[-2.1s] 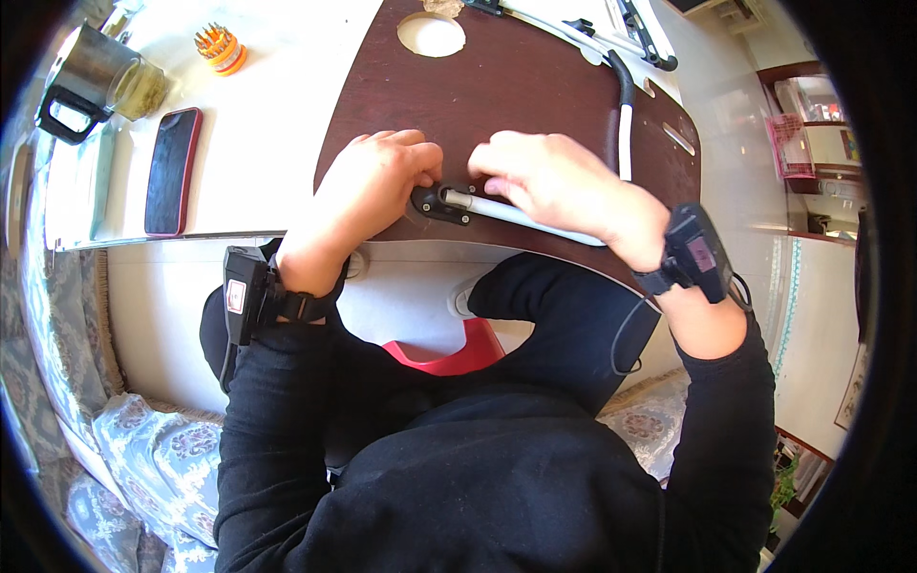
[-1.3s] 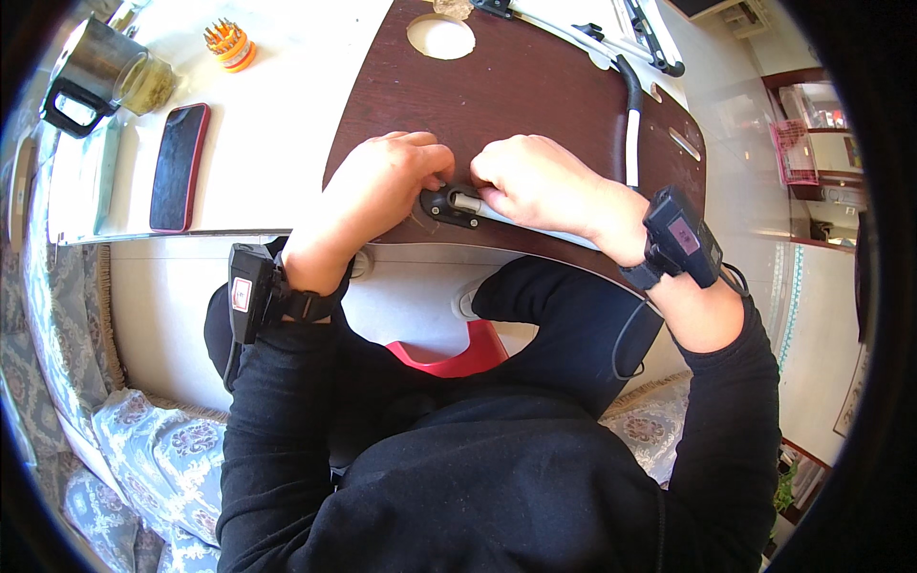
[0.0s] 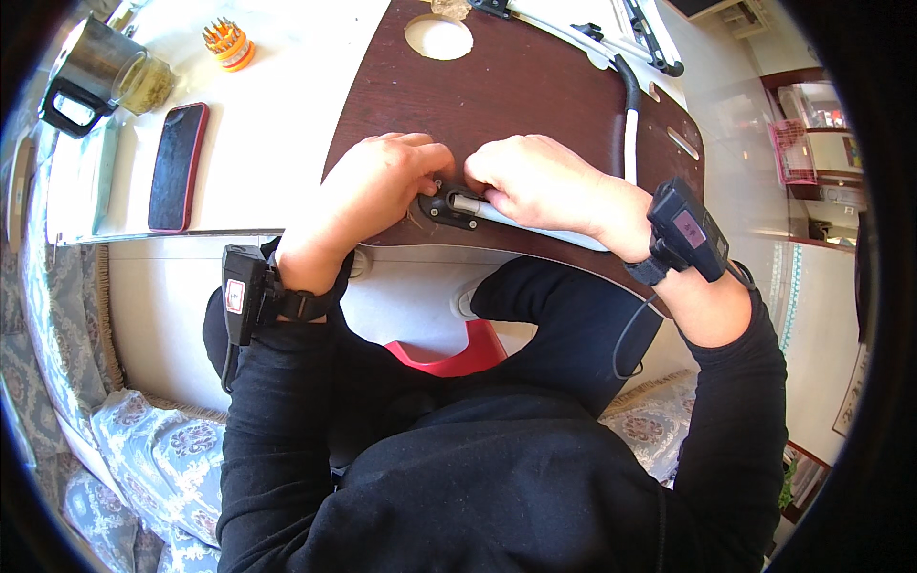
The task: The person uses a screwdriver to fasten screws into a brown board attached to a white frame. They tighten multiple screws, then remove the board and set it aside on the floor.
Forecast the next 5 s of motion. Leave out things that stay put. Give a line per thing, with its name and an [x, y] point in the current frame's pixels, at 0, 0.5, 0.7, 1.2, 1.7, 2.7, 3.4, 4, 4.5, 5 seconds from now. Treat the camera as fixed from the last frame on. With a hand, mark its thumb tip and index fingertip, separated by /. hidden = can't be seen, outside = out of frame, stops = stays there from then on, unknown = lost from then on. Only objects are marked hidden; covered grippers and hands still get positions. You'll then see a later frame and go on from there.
yellow and black screwdriver: hidden hidden hidden hidden hidden [501, 201] [470, 197] [455, 202] [453, 189] [462, 174]
left hand: [428, 178]/[433, 177] [428, 179]/[429, 177] [429, 174]/[427, 171] [409, 140]/[404, 134] [374, 110]/[376, 95] [427, 218]/[422, 197] [427, 212]/[419, 200] [431, 216]/[428, 193] [467, 201]/[459, 175] [462, 214]/[449, 176]
right hand: [488, 193]/[493, 188] [493, 191]/[497, 187] [489, 192]/[492, 187] [490, 188]/[499, 188] [496, 191]/[492, 189] [501, 186]/[464, 166] [476, 196]/[478, 185] [481, 205]/[480, 192] [463, 186]/[466, 170] [483, 186]/[467, 180]

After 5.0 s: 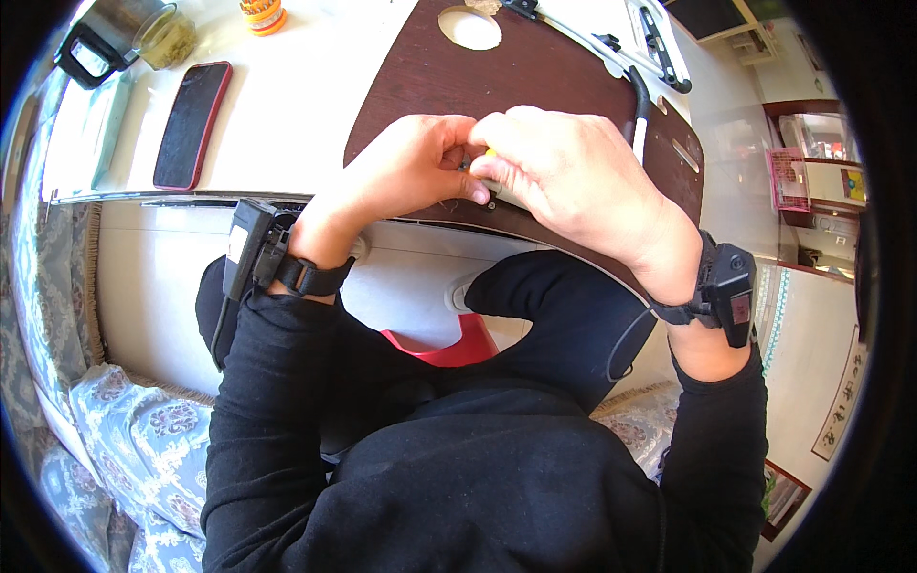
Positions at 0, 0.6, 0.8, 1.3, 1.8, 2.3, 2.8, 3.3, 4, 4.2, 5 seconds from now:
yellow and black screwdriver: [491, 153] [492, 177] [533, 198] [529, 201] [527, 203] [523, 200] [519, 196] [515, 193] [535, 199] [575, 196] [621, 216]
left hand: [483, 195]/[472, 158] [453, 196]/[440, 179] [453, 194]/[441, 181] [454, 192]/[442, 180] [451, 192]/[442, 183] [457, 192]/[441, 184] [458, 165]/[442, 168] [483, 205]/[478, 193] [475, 212]/[483, 206] [473, 217]/[486, 212] [435, 93]/[448, 92]
right hand: [511, 167]/[496, 159] [538, 177]/[520, 174] [573, 206]/[558, 197] [561, 215]/[550, 203] [554, 217]/[544, 206] [534, 217]/[524, 197] [528, 219]/[525, 205] [540, 200]/[531, 182] [576, 215]/[558, 211] [603, 214]/[596, 207] [629, 193]/[622, 184]

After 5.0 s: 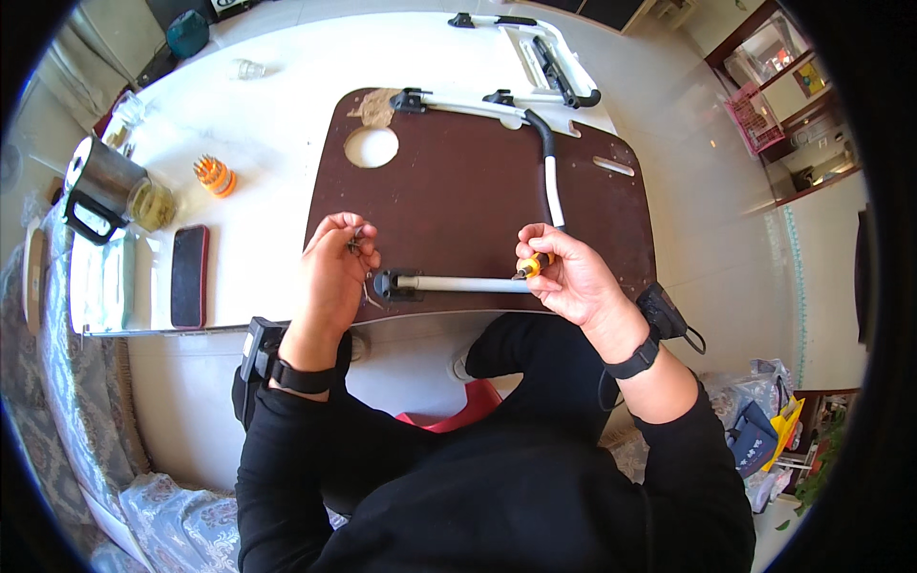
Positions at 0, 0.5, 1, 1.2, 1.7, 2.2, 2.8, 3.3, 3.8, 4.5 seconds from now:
yellow and black screwdriver: [534, 265] [601, 241] [658, 276] [662, 272] [604, 156] [430, 120] [357, 117] [364, 120] [362, 128] [362, 130]
brown board with white folding leg: [476, 205] [476, 205] [476, 205] [476, 205] [477, 214] [464, 243] [451, 243] stops
bunch of small screws: [355, 241] [490, 90] hidden hidden hidden hidden hidden hidden hidden hidden
left hand: [349, 222]/[358, 219] [497, 67]/[500, 73] [508, 30]/[502, 60] [480, 60]/[476, 60] [349, 185]/[345, 178] [349, 252]/[336, 247] [361, 207]/[354, 170] [363, 216]/[355, 167] [364, 216]/[355, 166] [363, 163]/[351, 139]
right hand: [535, 243]/[527, 236] [612, 227]/[609, 223] [665, 258]/[663, 252] [673, 258]/[668, 252] [638, 155]/[622, 135] [438, 107]/[434, 103] [355, 111]/[359, 102] [365, 111]/[368, 104] [362, 120]/[376, 112] [367, 127]/[372, 115]

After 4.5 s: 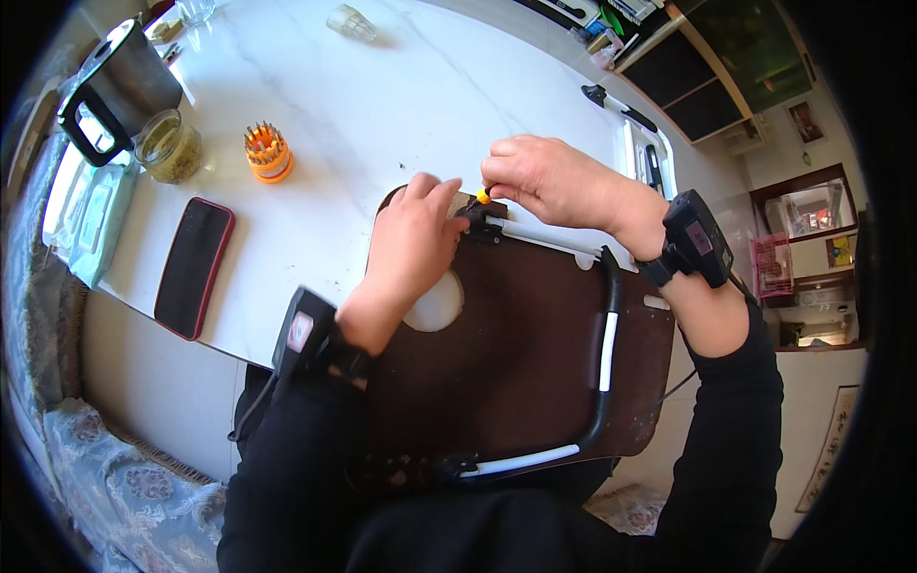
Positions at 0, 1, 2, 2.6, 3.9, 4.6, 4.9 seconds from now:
left hand: [456, 221]/[455, 186] [464, 204]/[475, 194] [467, 196]/[473, 194] [478, 198]/[477, 189] [484, 202]/[483, 191] [476, 197]/[476, 192] [480, 199]/[478, 197]
right hand: [493, 195]/[504, 184] [513, 200]/[518, 198] [482, 203]/[462, 200] [489, 190]/[477, 179] [501, 200]/[480, 193] [497, 190]/[508, 171] [485, 189]/[472, 177]

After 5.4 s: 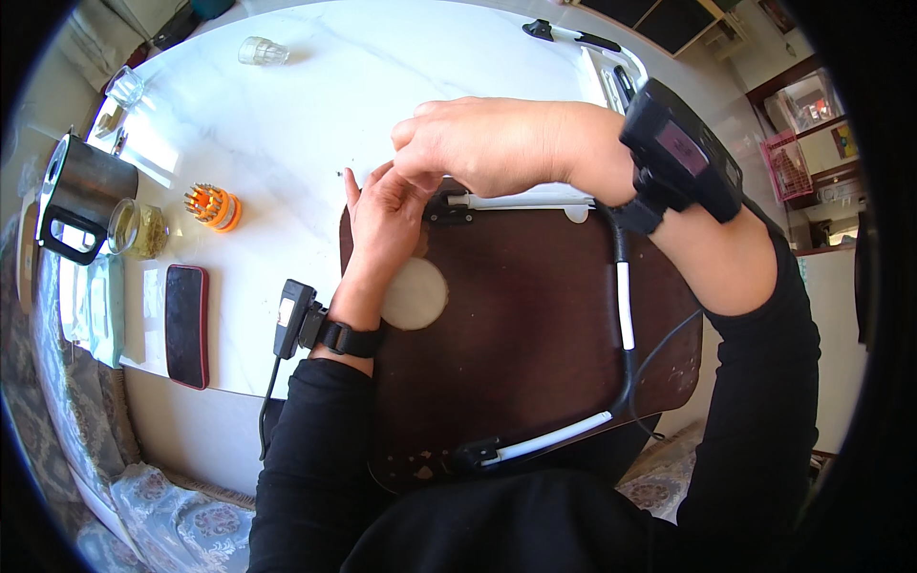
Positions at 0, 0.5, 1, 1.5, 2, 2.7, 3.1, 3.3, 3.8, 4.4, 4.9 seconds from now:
yellow and black screwdriver: hidden hidden [452, 137] [489, 158] [477, 177] [478, 175] hidden hidden hidden hidden [475, 174]
left hand: [434, 182]/[431, 175] [428, 184]/[426, 170] [443, 193]/[436, 175] [439, 188]/[441, 195] [438, 190]/[441, 196] [442, 190]/[441, 190] [444, 192]/[439, 182] [469, 196]/[465, 186] [458, 184]/[460, 181] stops
right hand: [430, 194]/[418, 183] [442, 172]/[430, 164] [456, 122]/[457, 125] [485, 144]/[490, 147] [478, 169]/[485, 164] [499, 161]/[501, 163] [468, 186]/[472, 180] [473, 190]/[462, 187] [470, 185]/[470, 183] [467, 173]/[465, 161] [474, 172]/[469, 156]

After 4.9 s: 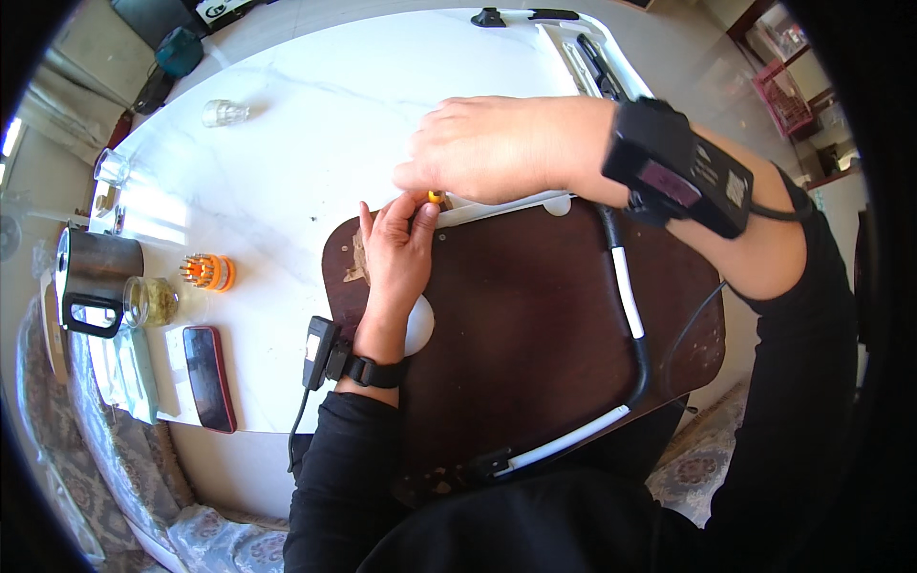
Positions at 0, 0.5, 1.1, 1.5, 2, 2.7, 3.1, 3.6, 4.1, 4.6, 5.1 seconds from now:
yellow and black screwdriver: [434, 195] hidden hidden hidden hidden [435, 197] [456, 206] [453, 213] [451, 218] [451, 213] hidden
right hand: [431, 193]/[425, 177] [427, 197]/[418, 184] [445, 191]/[439, 180] [441, 191]/[448, 183] [443, 196]/[443, 185] [445, 186]/[437, 193] [474, 205]/[468, 190] unknown

